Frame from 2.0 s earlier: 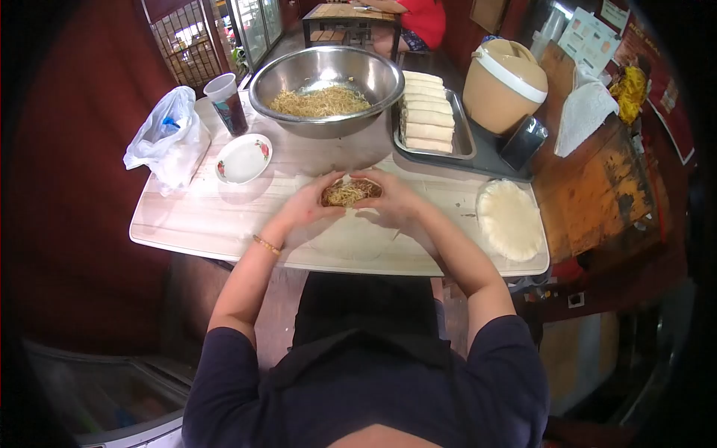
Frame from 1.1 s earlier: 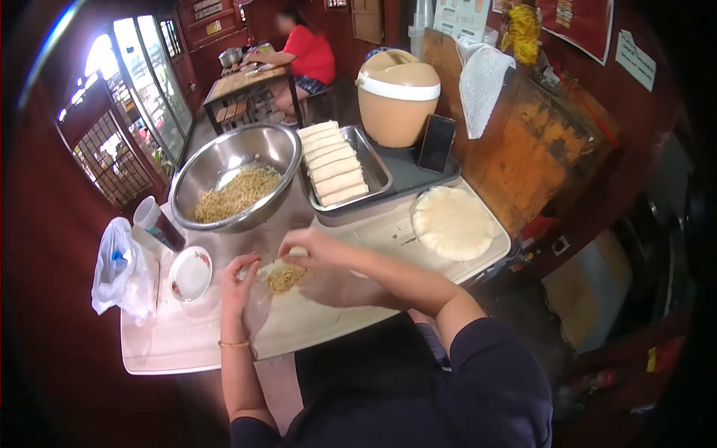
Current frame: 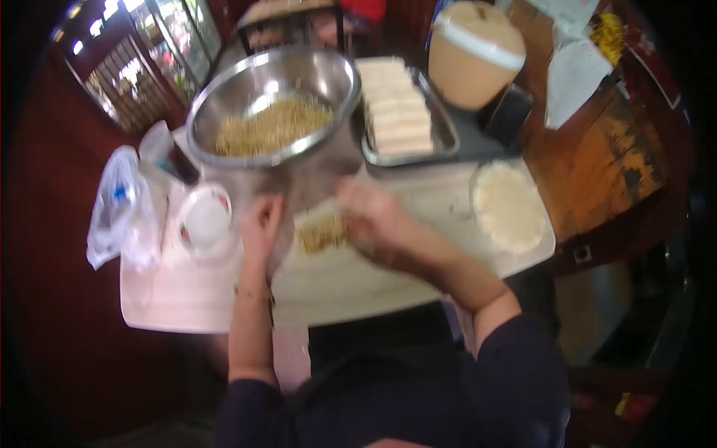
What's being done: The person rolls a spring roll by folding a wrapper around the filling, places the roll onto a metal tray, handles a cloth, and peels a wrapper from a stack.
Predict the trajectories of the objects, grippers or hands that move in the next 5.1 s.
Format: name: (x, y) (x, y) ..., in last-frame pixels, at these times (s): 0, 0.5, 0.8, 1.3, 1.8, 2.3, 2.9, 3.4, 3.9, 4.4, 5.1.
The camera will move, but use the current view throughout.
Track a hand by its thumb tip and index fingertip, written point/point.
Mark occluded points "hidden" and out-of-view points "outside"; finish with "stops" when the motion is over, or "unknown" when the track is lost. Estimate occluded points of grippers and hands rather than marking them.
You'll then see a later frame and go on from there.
left hand: (279, 199)/(279, 199) (272, 194)/(274, 197) (274, 195)/(276, 197) (272, 195)/(274, 199) (274, 198)/(273, 200) (271, 196)/(271, 200) (270, 199)/(269, 201) (272, 202)/(268, 197) (279, 202)/(267, 177) (270, 198)/(260, 176) (289, 208)/(288, 197)
right hand: (348, 220)/(340, 206) (363, 196)/(357, 188) (351, 193)/(351, 190) (336, 233)/(323, 224) (332, 229)/(321, 219) (332, 235)/(322, 226) (343, 241)/(346, 233) (286, 134)/(274, 121) (290, 133)/(285, 132) (275, 118)/(272, 115) (339, 230)/(330, 224)

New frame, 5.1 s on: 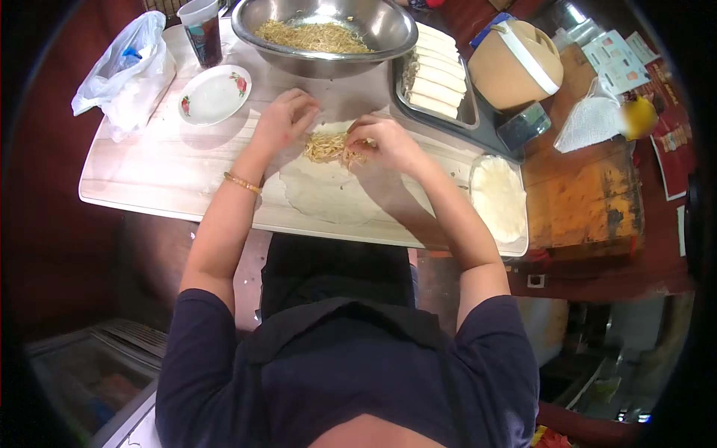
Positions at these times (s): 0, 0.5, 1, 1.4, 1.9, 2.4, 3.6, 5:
spring roll wrapper (spring roll): (332, 175) (332, 175) (332, 175) (336, 171) (336, 170) (334, 168) (342, 163) (340, 153)
left hand: (314, 108)/(316, 98) (336, 145)/(339, 124) (329, 137)/(328, 105) (290, 120)/(287, 111) (279, 115)/(274, 107) (280, 120)/(268, 120) (322, 136)/(313, 137) (324, 188)/(324, 160)
right hand: (353, 147)/(348, 137) (344, 162)/(341, 130) (373, 132)/(375, 117) (384, 130)/(388, 125) (376, 143)/(376, 138) (382, 127)/(389, 125) (362, 132)/(361, 137) (369, 159)/(363, 152)

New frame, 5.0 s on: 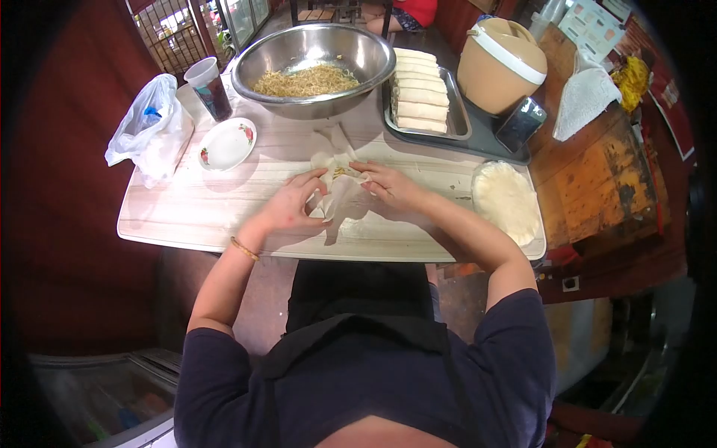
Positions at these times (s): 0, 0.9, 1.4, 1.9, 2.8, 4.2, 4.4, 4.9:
spring roll wrapper (spring roll): (339, 184) (336, 173) (337, 172) (335, 169) (332, 156) stops
left hand: (326, 216)/(322, 191) (328, 186)/(324, 176) (324, 163)/(315, 140) (323, 165)/(321, 154) (333, 166)/(328, 163) (338, 178)/(335, 159) (328, 169)/(332, 154) (327, 161)/(322, 148)
right hand: (363, 185)/(359, 179) (351, 177)/(350, 165) (337, 161)/(338, 133) (342, 172)/(342, 154) (346, 164)/(347, 159) (349, 171)/(341, 155) (350, 166)/(341, 151) (344, 157)/(341, 143)

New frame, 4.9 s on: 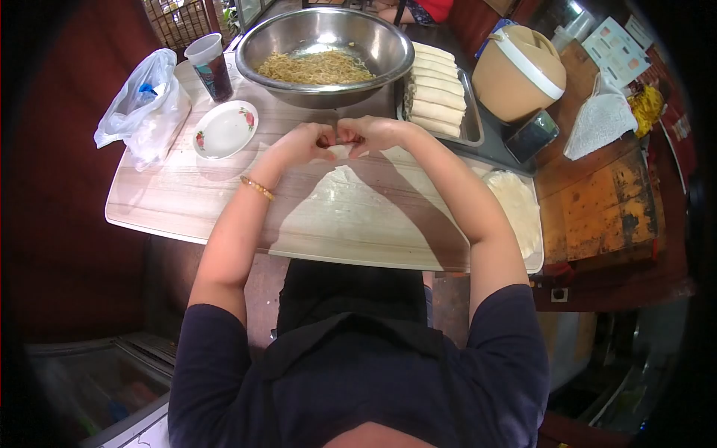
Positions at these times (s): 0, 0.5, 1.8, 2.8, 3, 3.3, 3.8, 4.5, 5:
spring roll wrapper (spring roll): (339, 151) (338, 149) (334, 139) (331, 140) (331, 140) (331, 142) (329, 137) (275, 133) (211, 123)
left hand: (333, 155)/(329, 141) (330, 149)/(326, 141) (332, 148)/(326, 128) (331, 144)/(324, 120) unknown
right hand: (351, 153)/(349, 138) (349, 146)/(349, 138) (338, 149)/(335, 135) (338, 152)/(335, 131) (336, 152)/(335, 130) (339, 147)/(334, 125) (334, 147)/(331, 129) (269, 137)/(290, 130) (213, 120)/(226, 110)

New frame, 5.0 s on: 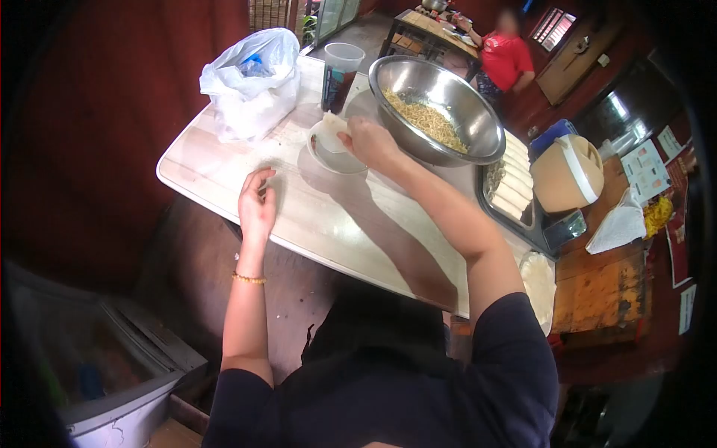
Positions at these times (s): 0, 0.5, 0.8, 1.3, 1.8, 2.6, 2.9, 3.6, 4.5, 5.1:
spring roll wrapper (spring roll): (335, 133) (337, 138) (366, 141) (444, 251) (444, 271) (449, 273) (451, 270) (451, 271) (453, 261) (452, 261)
left hand: (267, 184)/(273, 168) (266, 184)/(273, 169) (266, 184)/(271, 168) (417, 247)/(430, 232) (443, 271)/(447, 261) (442, 274)/(449, 254) (443, 273)/(450, 254) (444, 272)/(451, 253) (449, 254)/(451, 236) (449, 250)/(452, 232)
right hand: (340, 131)/(353, 128) (340, 136)/(349, 133) (368, 152)/(383, 144) (446, 255)/(454, 247) (442, 288)/(451, 269) (450, 286)/(462, 262) (450, 287)/(462, 262) (449, 290)/(462, 264) (453, 269)/(465, 246) (446, 272)/(465, 240)

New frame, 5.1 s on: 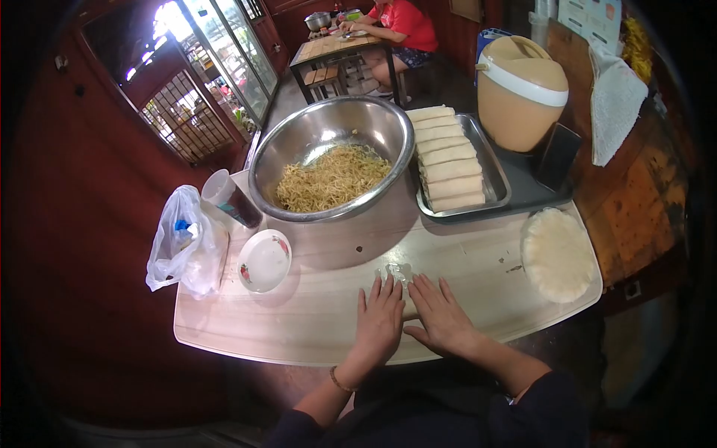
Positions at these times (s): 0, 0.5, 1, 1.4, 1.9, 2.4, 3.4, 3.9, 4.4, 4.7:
spring roll wrapper (spring roll): (409, 312) (409, 313) (407, 304) (408, 315) (393, 300) (412, 268) (424, 106) (422, 108) (423, 112) (423, 117)
left hand: (400, 303)/(398, 281) (400, 301)/(397, 280) (399, 290)/(394, 289) (398, 303)/(393, 301) (387, 306)/(376, 277) (387, 224)/(376, 206) (428, 250)/(429, 238) stops
right hand: (406, 327)/(414, 282) (409, 326)/(414, 282) (419, 311)/(419, 302) (418, 311)/(420, 305) (410, 303)/(407, 290) (430, 267)/(425, 259) (431, 108)/(413, 101) (422, 110)/(404, 104) (428, 110)/(408, 108) (417, 114)/(405, 112)

